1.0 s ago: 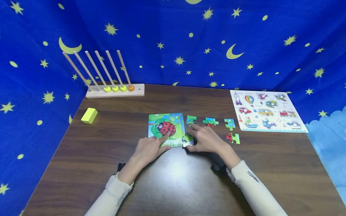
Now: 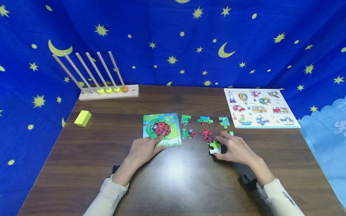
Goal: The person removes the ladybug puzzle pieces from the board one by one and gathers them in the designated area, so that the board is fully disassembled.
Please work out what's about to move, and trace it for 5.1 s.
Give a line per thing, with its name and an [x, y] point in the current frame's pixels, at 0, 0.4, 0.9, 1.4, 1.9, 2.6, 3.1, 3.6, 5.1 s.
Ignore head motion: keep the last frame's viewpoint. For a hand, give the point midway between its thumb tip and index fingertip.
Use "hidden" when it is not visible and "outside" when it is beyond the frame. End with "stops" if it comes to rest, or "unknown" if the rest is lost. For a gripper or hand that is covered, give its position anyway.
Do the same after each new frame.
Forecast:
green and white corner puzzle piece: [215, 148] [226, 152] [230, 152] stops
left hand: [164, 141] [164, 141] [164, 141] [162, 140] [149, 140] stops
right hand: [213, 148] [225, 151] [227, 151] [222, 151] [204, 149] [169, 146] [163, 142] [163, 140] [164, 138]

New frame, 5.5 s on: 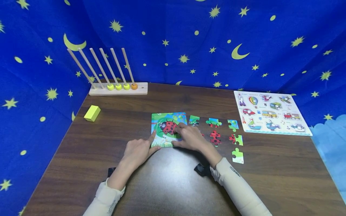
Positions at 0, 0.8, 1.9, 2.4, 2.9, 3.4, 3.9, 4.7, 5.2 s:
green and white edge puzzle piece: [170, 141] [188, 142] [218, 153] stops
right hand: [172, 138] [189, 143] [217, 155] [217, 154] [206, 150] [180, 146] [157, 137] stops

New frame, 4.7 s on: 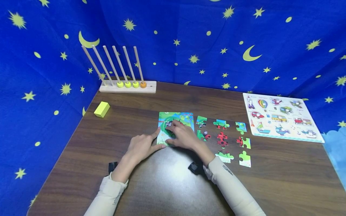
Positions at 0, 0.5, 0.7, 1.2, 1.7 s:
leaf and grass corner puzzle piece: [163, 139] [163, 139] [164, 138] [171, 137] [186, 143]
right hand: [164, 136] [165, 137] [166, 137] [171, 136] [186, 144]

